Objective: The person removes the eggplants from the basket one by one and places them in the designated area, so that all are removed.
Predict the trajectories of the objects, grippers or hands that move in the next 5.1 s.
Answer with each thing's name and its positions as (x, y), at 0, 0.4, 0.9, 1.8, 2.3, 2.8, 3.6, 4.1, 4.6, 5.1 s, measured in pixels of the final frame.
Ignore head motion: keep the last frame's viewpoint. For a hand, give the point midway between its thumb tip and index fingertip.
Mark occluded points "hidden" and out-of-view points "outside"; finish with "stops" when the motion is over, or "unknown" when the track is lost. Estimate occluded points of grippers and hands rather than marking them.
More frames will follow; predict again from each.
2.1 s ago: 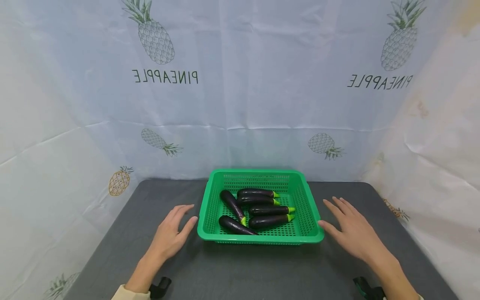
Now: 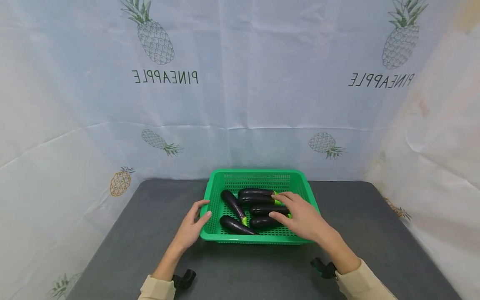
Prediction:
dark purple eggplant: (270, 210) (270, 210) (270, 210) (267, 211) (267, 213) (267, 215) (271, 213) (280, 208) (298, 201) (313, 197)
right hand: (272, 208) (267, 211) (263, 215) (261, 224) (258, 227) (258, 223) (267, 216) (275, 210) (294, 204) (310, 199)

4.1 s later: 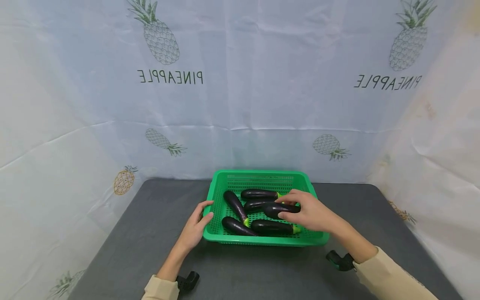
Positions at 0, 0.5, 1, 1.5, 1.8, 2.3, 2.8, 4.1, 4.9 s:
dark purple eggplant: (283, 210) (302, 203) (317, 199) (331, 195) (336, 194) (338, 194) (335, 197) (333, 200) (335, 205)
right hand: (278, 212) (298, 206) (314, 201) (331, 196) (336, 195) (337, 195) (333, 199) (329, 200) (331, 186)

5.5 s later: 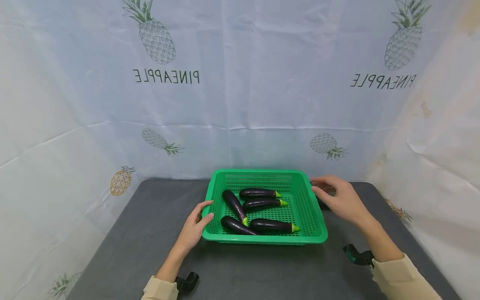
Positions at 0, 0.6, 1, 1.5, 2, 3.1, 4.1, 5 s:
dark purple eggplant: (271, 226) (271, 226) (271, 226) (271, 226) (271, 226) (268, 225) (278, 214) (297, 206)
right hand: (314, 187) (294, 197) (278, 205) (269, 212) (266, 219) (262, 227) (273, 214) (294, 206)

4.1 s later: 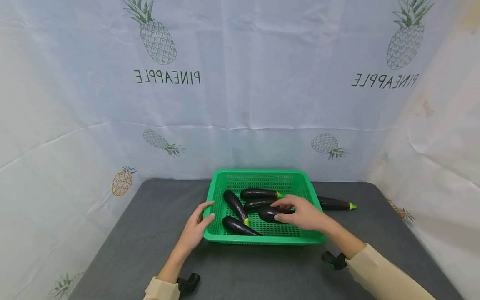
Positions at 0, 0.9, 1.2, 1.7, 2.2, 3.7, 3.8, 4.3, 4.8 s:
dark purple eggplant: (279, 214) (298, 206) (307, 201) (322, 196) (336, 193) (338, 209) stops
right hand: (275, 215) (295, 207) (305, 203) (320, 197) (335, 193) (333, 211) (332, 212) stops

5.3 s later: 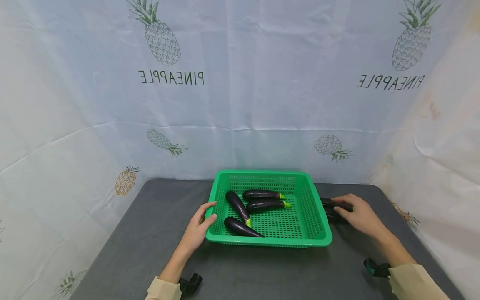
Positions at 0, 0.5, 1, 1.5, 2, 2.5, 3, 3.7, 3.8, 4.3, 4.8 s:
right hand: (336, 207) (336, 195) (322, 189) (299, 184) (279, 184) (266, 184) (260, 192) (257, 201) (256, 202) (257, 208) (257, 207)

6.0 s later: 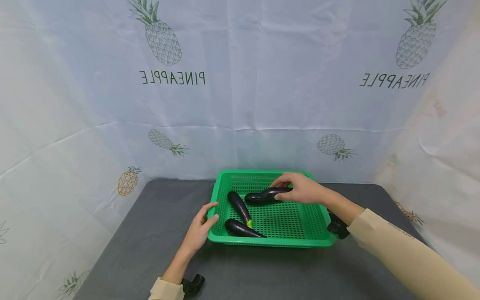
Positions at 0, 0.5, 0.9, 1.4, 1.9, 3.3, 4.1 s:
dark purple eggplant: (280, 195) (293, 195) (305, 198) (326, 199) (344, 203) (349, 227) (348, 230)
right hand: (274, 194) (288, 196) (301, 200) (323, 202) (340, 203) (342, 229) (342, 220)

